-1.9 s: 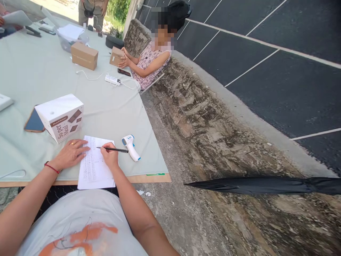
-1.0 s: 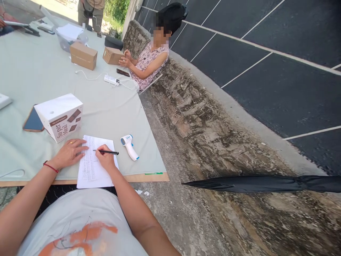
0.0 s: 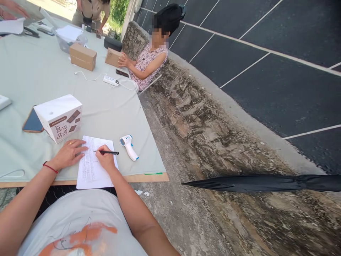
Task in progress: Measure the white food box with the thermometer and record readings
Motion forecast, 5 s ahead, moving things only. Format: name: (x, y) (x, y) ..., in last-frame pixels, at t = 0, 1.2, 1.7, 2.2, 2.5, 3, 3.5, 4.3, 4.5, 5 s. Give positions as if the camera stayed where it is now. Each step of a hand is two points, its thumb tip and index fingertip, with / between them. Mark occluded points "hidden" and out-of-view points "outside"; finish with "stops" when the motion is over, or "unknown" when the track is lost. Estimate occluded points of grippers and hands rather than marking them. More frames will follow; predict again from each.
white Super Meal food box: (59, 117) (59, 117) (59, 117) (61, 119) (67, 127) (76, 129) stops
white and blue infrared thermometer: (128, 146) (128, 146) (128, 146) (128, 146) (127, 143) (113, 138) (84, 145) (85, 146) stops
left hand: (84, 154)/(88, 150) (84, 154)/(88, 150) (69, 142)/(64, 136) (66, 136)/(50, 126) (64, 137)/(59, 131) (70, 137)/(66, 131) stops
right hand: (97, 152)/(99, 153) (99, 151)/(100, 152) (103, 147)/(100, 143) (112, 150)/(104, 143) (119, 148)/(126, 140) (112, 144)/(113, 138) (83, 152)/(84, 155) (82, 153)/(84, 157) (82, 153)/(84, 158) (82, 157)/(84, 157)

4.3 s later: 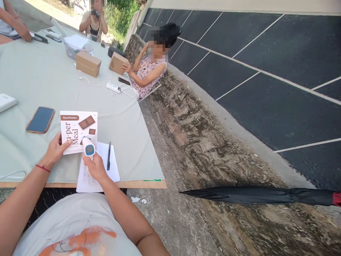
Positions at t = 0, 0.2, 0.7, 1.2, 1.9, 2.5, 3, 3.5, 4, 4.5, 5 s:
white Super Meal food box: (79, 132) (79, 131) (79, 131) (72, 127) (60, 118) stops
white and blue infrared thermometer: (88, 149) (88, 149) (88, 151) (95, 151) (110, 146) (125, 147) stops
black pen: (109, 157) (109, 157) (109, 157) (109, 157) (109, 157) (109, 157) (110, 156) (119, 154) (120, 155) (112, 158) (110, 157)
left hand: (72, 140)/(69, 133) (73, 140)/(69, 133) (73, 141)/(69, 134) (68, 139)/(61, 130) (68, 143)/(63, 133) (80, 152)/(81, 146) (80, 152)/(81, 146) (80, 151)/(81, 146) (80, 152)/(82, 146) (85, 160)/(90, 154) (87, 162)/(91, 157)
right hand: (84, 155)/(85, 159) (83, 155)/(85, 160) (84, 160)/(85, 160) (90, 159)/(90, 154) (101, 158)/(107, 145) (124, 151)/(128, 146) (110, 156)/(100, 150) (113, 151)/(112, 152) (103, 151)/(104, 152) (98, 157)/(97, 158) (97, 156)/(96, 157)

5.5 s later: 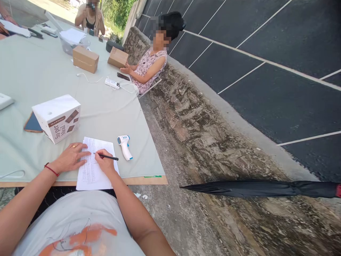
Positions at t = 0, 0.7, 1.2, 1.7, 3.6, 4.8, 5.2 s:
white Super Meal food box: (58, 117) (58, 117) (58, 117) (58, 117) hidden (79, 131) (79, 131)
right hand: (96, 154)/(96, 156) (97, 154)/(96, 156) (97, 154)/(97, 156) (98, 154)/(97, 156) (109, 152)/(108, 142) (121, 152)/(126, 145) (118, 148)/(121, 142)

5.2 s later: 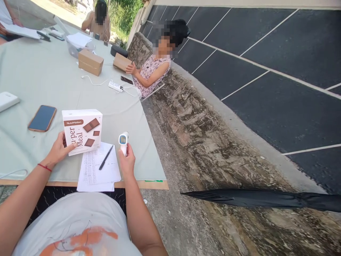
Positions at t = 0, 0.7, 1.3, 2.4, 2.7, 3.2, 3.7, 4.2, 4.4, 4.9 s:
white and blue infrared thermometer: (124, 142) (94, 151) stops
right hand: (120, 150)/(123, 144) (90, 160)/(91, 160) stops

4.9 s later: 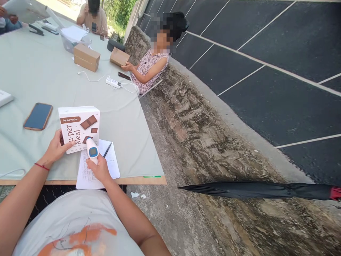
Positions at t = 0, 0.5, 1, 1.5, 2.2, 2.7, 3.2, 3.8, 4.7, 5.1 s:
white and blue infrared thermometer: (92, 151) (92, 151) (92, 151) (92, 152) (92, 151) (91, 151) (91, 151) (91, 152) (103, 147) (117, 141)
right hand: (87, 160)/(90, 160) (87, 160)/(89, 160) (86, 160)/(89, 159) (87, 160)/(89, 160) (87, 160)/(89, 160) (87, 160)/(89, 160) (86, 159)/(88, 159) (87, 160)/(89, 160) (95, 156)/(97, 159) (114, 150)/(119, 141)

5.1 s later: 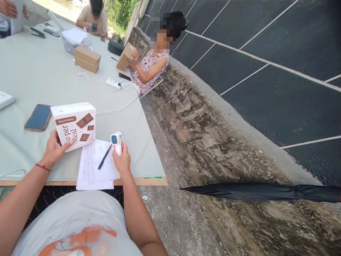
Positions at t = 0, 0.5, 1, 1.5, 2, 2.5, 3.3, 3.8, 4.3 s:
white and blue infrared thermometer: (117, 142) (122, 145) (124, 148) stops
black pen: (105, 157) (105, 157) (101, 158) (117, 148) (111, 154) (112, 155) (109, 157) stops
left hand: (75, 142)/(63, 130) (73, 138)/(58, 123) (69, 140)/(51, 126) (81, 150)/(85, 147) (82, 152)/(85, 150) stops
right hand: (115, 151)/(120, 142) (123, 154)/(124, 146) (110, 154)/(104, 152) (108, 150)/(110, 150) (98, 152)/(100, 152) (101, 152)/(102, 153) (98, 155)/(97, 155) stops

